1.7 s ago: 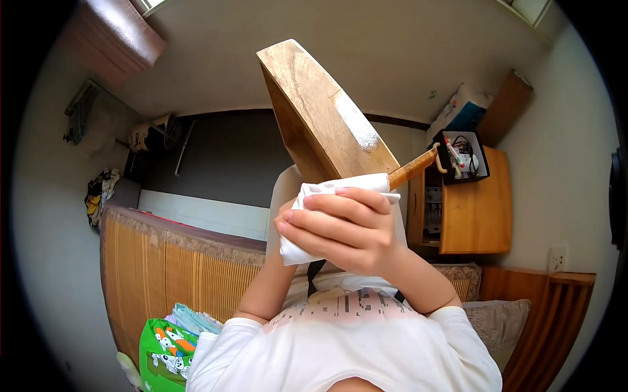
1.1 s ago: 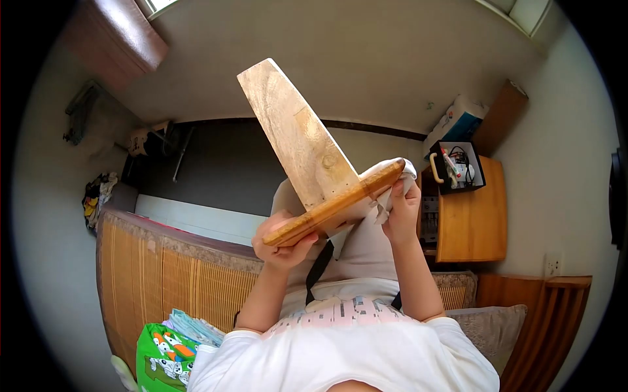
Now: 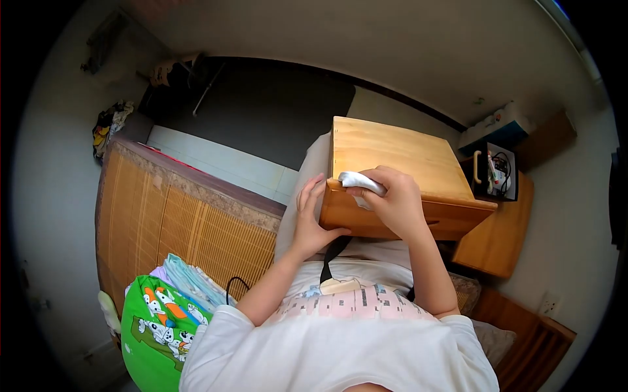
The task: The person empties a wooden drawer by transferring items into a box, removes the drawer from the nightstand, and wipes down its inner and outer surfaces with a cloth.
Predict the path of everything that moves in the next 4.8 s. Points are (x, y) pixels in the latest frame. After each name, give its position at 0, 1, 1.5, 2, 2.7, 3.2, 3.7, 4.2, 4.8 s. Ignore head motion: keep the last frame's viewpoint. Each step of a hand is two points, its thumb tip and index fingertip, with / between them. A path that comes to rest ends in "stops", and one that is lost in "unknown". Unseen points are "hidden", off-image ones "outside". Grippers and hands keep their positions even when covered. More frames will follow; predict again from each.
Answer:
wooden drawer: (397, 174) (386, 175) (389, 182) (394, 179) (381, 173) (392, 174) (410, 163) (468, 124) (440, 109)
white cloth: (361, 184) (363, 199) (427, 206) (378, 203) (419, 198) (463, 229) (460, 229) (504, 234) (476, 201)
left hand: (341, 220)/(325, 179) (339, 226)/(336, 195) (336, 227)/(333, 193) (334, 225)/(329, 192) (372, 205)/(363, 181) (375, 218)/(366, 196) (411, 230)/(409, 207) (439, 226)/(425, 213) (423, 210)/(403, 206)
right hand: (351, 191)/(357, 180) (362, 203)/(362, 194) (426, 211)/(421, 194) (382, 210)/(375, 192) (419, 207)/(417, 188) (458, 230)/(457, 218) (451, 237)/(466, 216) (497, 231)/(524, 217) (478, 215)/(473, 177)

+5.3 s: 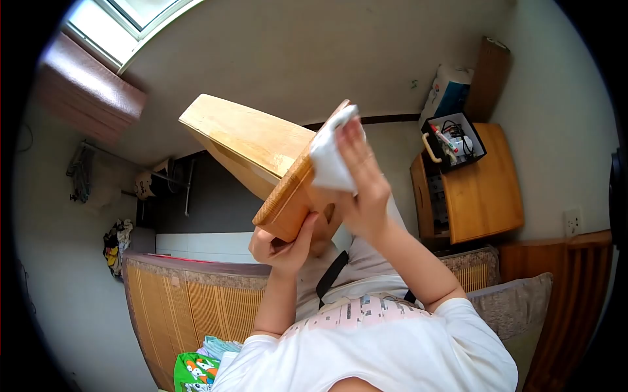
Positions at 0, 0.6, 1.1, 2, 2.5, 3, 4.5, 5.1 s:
wooden drawer: (275, 162) (282, 168) (303, 185) (316, 196) (323, 205) (312, 187) stops
white cloth: (334, 152) (342, 100) (306, 132) (288, 202) (257, 212) (237, 207) (386, 158) (381, 157)
left hand: (314, 217)/(284, 218) (270, 234)/(230, 216) (269, 238)/(255, 202) (212, 229)/(234, 207) (217, 213)/(242, 192) (212, 192)/(252, 174) (211, 187)/(240, 173) (208, 188)/(237, 176)
right hand: (335, 174)/(330, 135) (337, 89)/(338, 111) (287, 129)/(321, 134) (292, 228)/(282, 202) (270, 228)/(246, 210) (256, 213)/(223, 205) (386, 162)/(382, 153) (381, 166)/(378, 149)

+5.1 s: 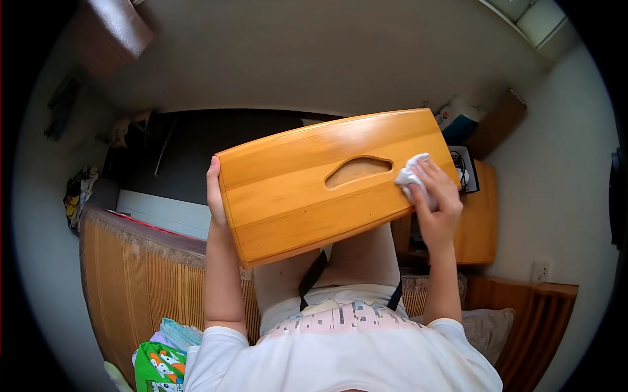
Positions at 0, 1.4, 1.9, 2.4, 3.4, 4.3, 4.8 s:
wooden drawer: (336, 184) (342, 185) (344, 187) (346, 188) (347, 193) (348, 197) (347, 198)
white cloth: (415, 176) (420, 159) (419, 164) (441, 152) (438, 143) (440, 129) (411, 151)
left hand: (211, 158)/(250, 152) (208, 166)/(247, 159) (210, 172)/(248, 163) (210, 173)/(249, 162) (211, 182)/(248, 170) (211, 185)/(247, 174) (209, 187)/(245, 176)
right hand: (413, 185)/(415, 167) (415, 169)/(420, 150) (415, 174)/(415, 156) (442, 157)/(444, 148) (440, 150)/(442, 138) (440, 136)/(440, 124) (412, 164)/(407, 153)

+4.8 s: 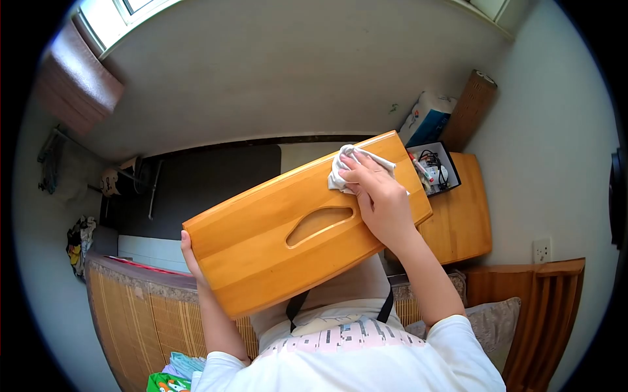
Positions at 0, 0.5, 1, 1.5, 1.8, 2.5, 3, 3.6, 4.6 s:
wooden drawer: (308, 223) (310, 221) (307, 229) (303, 236) (295, 234) (300, 233) (306, 230) (303, 222) (289, 219)
white cloth: (353, 169) (392, 144) (334, 177) (265, 208) (345, 170) (303, 182) (220, 222) (224, 215) (301, 209)
left hand: (180, 232)/(211, 218) (183, 225)/(215, 213) (184, 235)/(220, 219) (181, 233)/(225, 215) (179, 243)/(224, 220) (182, 238)/(228, 214) (176, 237)/(215, 211) (176, 222)/(219, 202) (181, 215)/(216, 199)
right hand: (358, 181)/(348, 172) (390, 156)/(382, 147) (331, 202)/(319, 188) (266, 235)/(255, 224) (343, 191)/(331, 177) (304, 196)/(293, 190) (225, 236)/(217, 231) (221, 239)/(211, 234) (304, 222)/(291, 217)

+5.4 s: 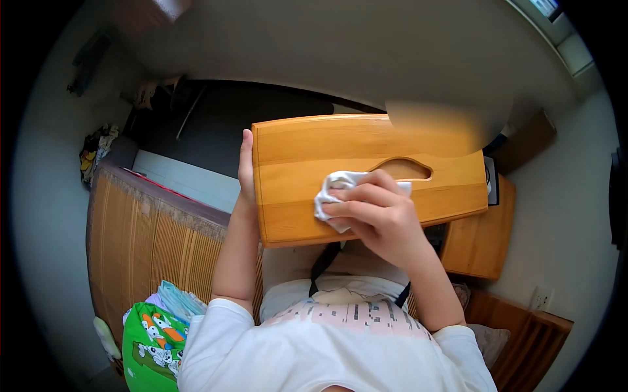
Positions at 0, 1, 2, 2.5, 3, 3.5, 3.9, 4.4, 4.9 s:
wooden drawer: (373, 176) (375, 176) (379, 182) (375, 178) (378, 181) (372, 177) (369, 169) (366, 145) (356, 138)
white cloth: (345, 198) (452, 173) (469, 144) (426, 154) (454, 191) (448, 197) (285, 203) (389, 177) (381, 159)
left hand: (241, 132)/(289, 128) (239, 133)/(281, 132) (242, 142)/(288, 139) (238, 139)/(283, 137) (242, 135)/(285, 135) (243, 130)/(292, 125) (247, 120)/(292, 118) (257, 101)/(296, 100) (257, 93)/(296, 93)
right hand: (337, 221)/(331, 210) (443, 182)/(442, 173) (457, 148)/(459, 132) (417, 169)/(410, 152) (443, 203)/(442, 187) (434, 216)/(428, 204) (279, 240)/(259, 235) (376, 197)/(370, 190) (376, 171)/(366, 166)

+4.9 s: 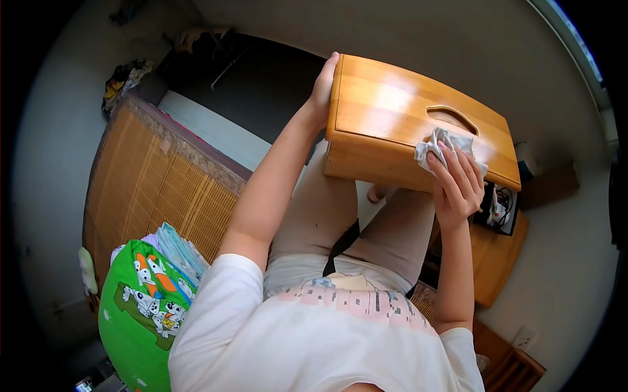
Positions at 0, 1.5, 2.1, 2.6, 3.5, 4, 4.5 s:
wooden drawer: (417, 127) (421, 128) (423, 139) (426, 140) (429, 137) (429, 134) (431, 142)
white cloth: (444, 152) (442, 155) (475, 174) (498, 188) (472, 177) (347, 146) (485, 187)
right hand: (436, 162)/(430, 154) (431, 163)/(430, 151) (468, 180)/(469, 172) (490, 194)/(495, 186) (460, 184)/(465, 174) (323, 156)/(319, 149) (475, 193)/(483, 185)

